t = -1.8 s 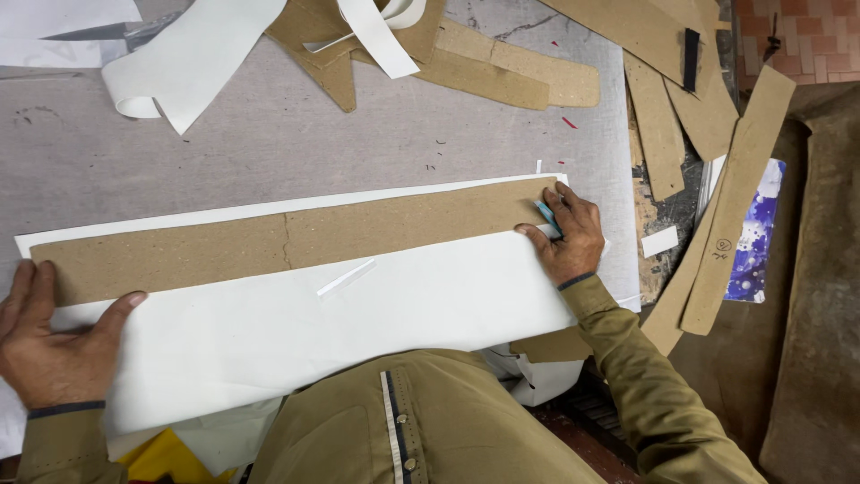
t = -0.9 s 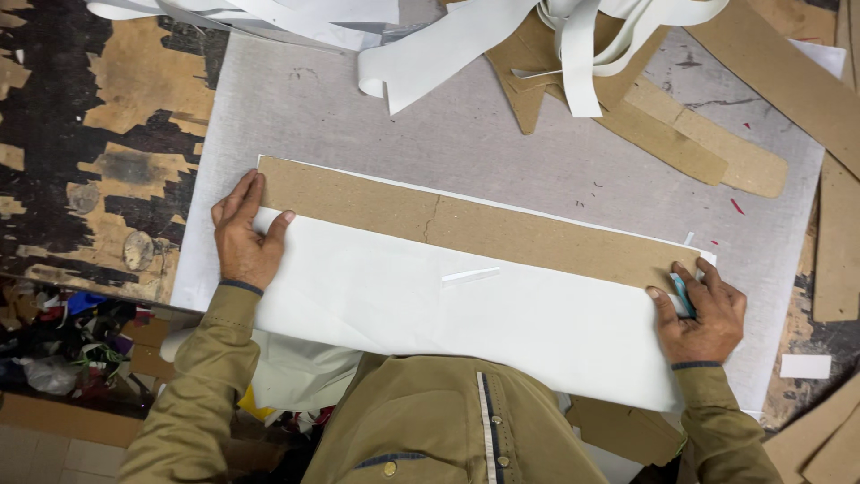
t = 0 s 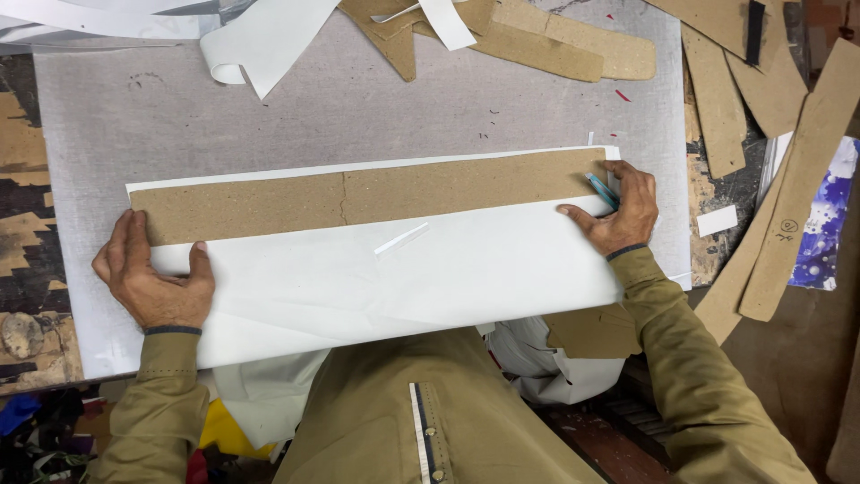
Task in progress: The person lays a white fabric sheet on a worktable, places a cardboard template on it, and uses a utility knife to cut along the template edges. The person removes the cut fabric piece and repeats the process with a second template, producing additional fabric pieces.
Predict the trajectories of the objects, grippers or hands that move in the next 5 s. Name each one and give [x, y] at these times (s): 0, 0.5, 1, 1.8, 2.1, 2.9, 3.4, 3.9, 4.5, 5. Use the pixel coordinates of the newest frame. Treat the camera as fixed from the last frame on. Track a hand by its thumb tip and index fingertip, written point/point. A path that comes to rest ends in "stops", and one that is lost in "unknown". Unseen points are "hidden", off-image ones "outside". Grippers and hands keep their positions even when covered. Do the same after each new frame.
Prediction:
long cardboard template: [370, 196] [381, 201] [369, 216] [396, 230] [399, 228] [385, 239] [396, 244] [387, 252] [396, 244] [397, 240]
teal utility knife: [602, 191] [611, 191] [596, 201] [600, 207] [602, 210] [523, 218] [579, 246] [612, 243] [597, 246] [606, 244]
left hand: [197, 253]/[142, 221] [215, 251]/[161, 215] [196, 267]/[151, 239] [204, 251]/[143, 241] [210, 248]/[152, 241] [282, 269]/[287, 230] [261, 306]/[232, 266] [232, 302]/[186, 275] [210, 302]/[171, 275] [202, 302]/[168, 276]
right hand: [559, 211]/[606, 170] [565, 213]/[609, 178] [556, 221]/[595, 193] [567, 230]/[607, 213] [564, 235]/[603, 205] [519, 240]/[528, 207] [553, 251]/[568, 226] [581, 255]/[615, 220] [570, 250]/[597, 223] [581, 238]/[601, 214]

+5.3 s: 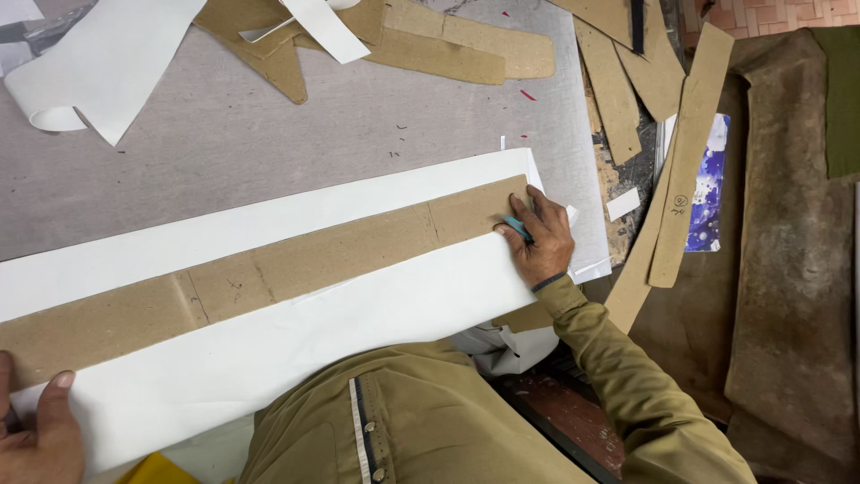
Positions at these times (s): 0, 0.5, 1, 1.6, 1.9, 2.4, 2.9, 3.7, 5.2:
long cardboard template: [289, 268] [294, 271] [301, 267] [296, 264] [283, 277] [280, 275] [284, 267] [313, 257] [288, 270]
teal utility knife: [517, 229] [513, 231] [516, 232] [511, 224] [387, 218] outside [3, 321] [530, 220] outside
left hand: [63, 384]/[4, 365] [67, 389]/[7, 368] [73, 381]/[12, 358] [175, 338]/[107, 332] [204, 334]/[96, 338] [192, 326]/[44, 344] [205, 325]/[60, 327] [152, 359]/[69, 350] [194, 314]/[26, 337]
right hand: [488, 228]/[508, 196] [489, 232]/[507, 202] [487, 233]/[509, 202] [485, 227]/[506, 201] [400, 229]/[383, 216] [20, 331]/outside [62, 318]/[27, 308] [507, 227]/[524, 194] [32, 328]/[4, 327]

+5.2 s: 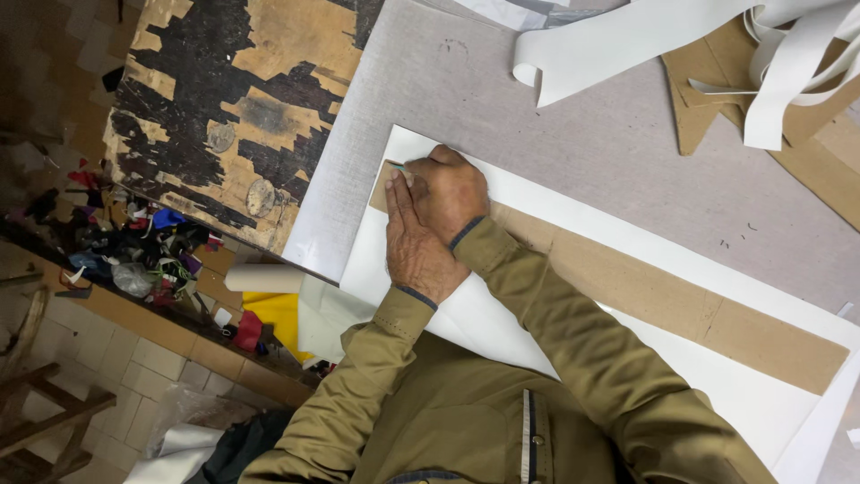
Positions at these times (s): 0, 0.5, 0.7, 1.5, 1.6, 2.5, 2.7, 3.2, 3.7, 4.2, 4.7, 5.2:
long cardboard template: [591, 269] [591, 264] [593, 268] [630, 290] [629, 290] [605, 285] stops
teal utility knife: [400, 167] [475, 189] [620, 254] [848, 379] outside outside outside outside [759, 398] [641, 314] [759, 274] [592, 332]
folded white fabric strip: hidden hidden hidden hidden [630, 246] [744, 213] [765, 232] [672, 193] [698, 304] outside outside outside
long narrow white fabric strip: [786, 74] [786, 74] [786, 74] [786, 74] [786, 74] [786, 74] [786, 74] [786, 74] [786, 74] [786, 74] [786, 74] [671, 184]
left hand: [487, 241]/[410, 179] [488, 248]/[411, 185] [490, 251]/[408, 186] [606, 326]/[623, 291] [602, 327]/[621, 293] [523, 155]/[515, 130] [553, 179]/[542, 156] [546, 186]/[578, 134] [662, 266]/[724, 250] outside outside [667, 232]/[691, 198]
right hand: [420, 177]/[412, 166] [494, 211]/[482, 192] [638, 269]/[629, 256] outside outside outside outside outside [761, 335]/[766, 333] [637, 299]/[654, 276] [737, 251]/[761, 241] [581, 353]/[583, 334]

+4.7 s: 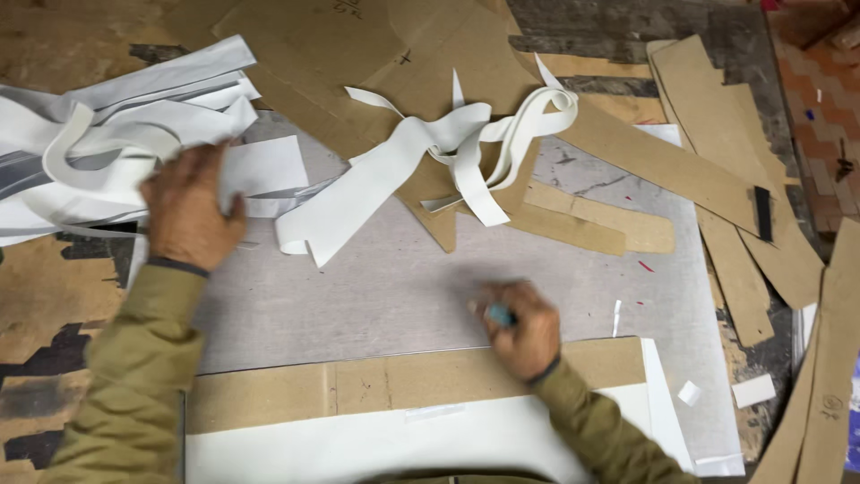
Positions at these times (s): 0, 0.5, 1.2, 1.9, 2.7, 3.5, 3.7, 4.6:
teal utility knife: [499, 315] [424, 422] [624, 257] [518, 319] [656, 252] [571, 323] [473, 347] [530, 300]
long narrow white fabric strip: [508, 148] [462, 275] [384, 290] [322, 332] [430, 292] [435, 327] [385, 350] [388, 320]
white fabric strip with pointed end: hidden [531, 136] [560, 239] [695, 258] stops
left hand: [239, 202]/[227, 144] [436, 316]/[446, 283] [167, 337]/[185, 310] [201, 363]/[200, 296] [139, 332]/[144, 324] [325, 352]/[332, 321] [371, 343]/[371, 346] [275, 324]/[257, 306]
right hand: [479, 307]/[485, 294] [423, 447]/[418, 429] [597, 266]/[595, 269] [503, 338]/[507, 317] [637, 270]/[637, 259] [578, 306]/[562, 300] [459, 337]/[453, 322] [511, 319]/[518, 305]

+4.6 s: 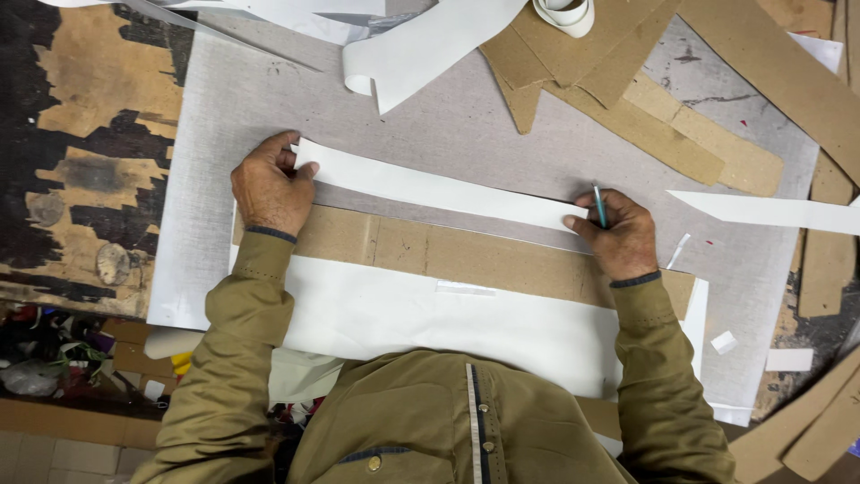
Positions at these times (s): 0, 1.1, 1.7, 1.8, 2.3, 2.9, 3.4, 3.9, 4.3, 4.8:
teal utility knife: [599, 208] [732, 167] [446, 211] [435, 191] [436, 209] [742, 156] [675, 204] [602, 201] [583, 195] [581, 228]
long narrow white fabric strip: [441, 192] [532, 190] [552, 168] [552, 170] [550, 167] [594, 166] [526, 197] [447, 180] stops
left hand: [318, 169]/[300, 144] [380, 198]/[369, 182] [410, 187]/[450, 173] [412, 191]/[455, 183] [419, 187]/[452, 190] [498, 194]/[502, 155] [471, 214]/[475, 210] [545, 198]/[559, 183] [551, 190]/[568, 180] [552, 189]/[572, 178]
right hand: [569, 225]/[582, 212] [670, 181]/[684, 165] [447, 230]/[450, 197] [433, 207]/[438, 176] [437, 215]/[433, 186] [710, 148]/[734, 140] [630, 200]/[633, 196] [598, 211]/[608, 191] [579, 201]/[587, 174] [581, 228]/[579, 206]

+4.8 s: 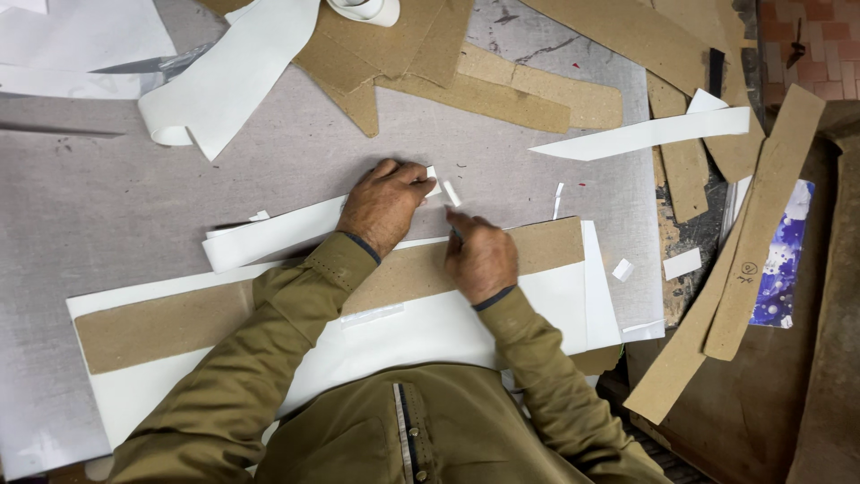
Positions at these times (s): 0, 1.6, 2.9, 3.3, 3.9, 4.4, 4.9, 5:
long cardboard template: [352, 286] [352, 286] [719, 79] [704, 167] stops
large white fabric sheet: [365, 329] [365, 329] [365, 329] [354, 303] [347, 284] [350, 278] [356, 278] [362, 278]
teal utility knife: [454, 229] [519, 173] stops
long narrow white fabric strip: [312, 223] outside hidden hidden hidden hidden hidden hidden
left hand: [416, 199]/[432, 183] outside unknown
right hand: [454, 229]/[445, 208] [353, 330]/[381, 323] [752, 178]/[774, 177] [574, 244]/[604, 240] [622, 190]/[627, 188] [574, 259]/[603, 254] [592, 243]/[599, 244] [597, 243]/[605, 243]

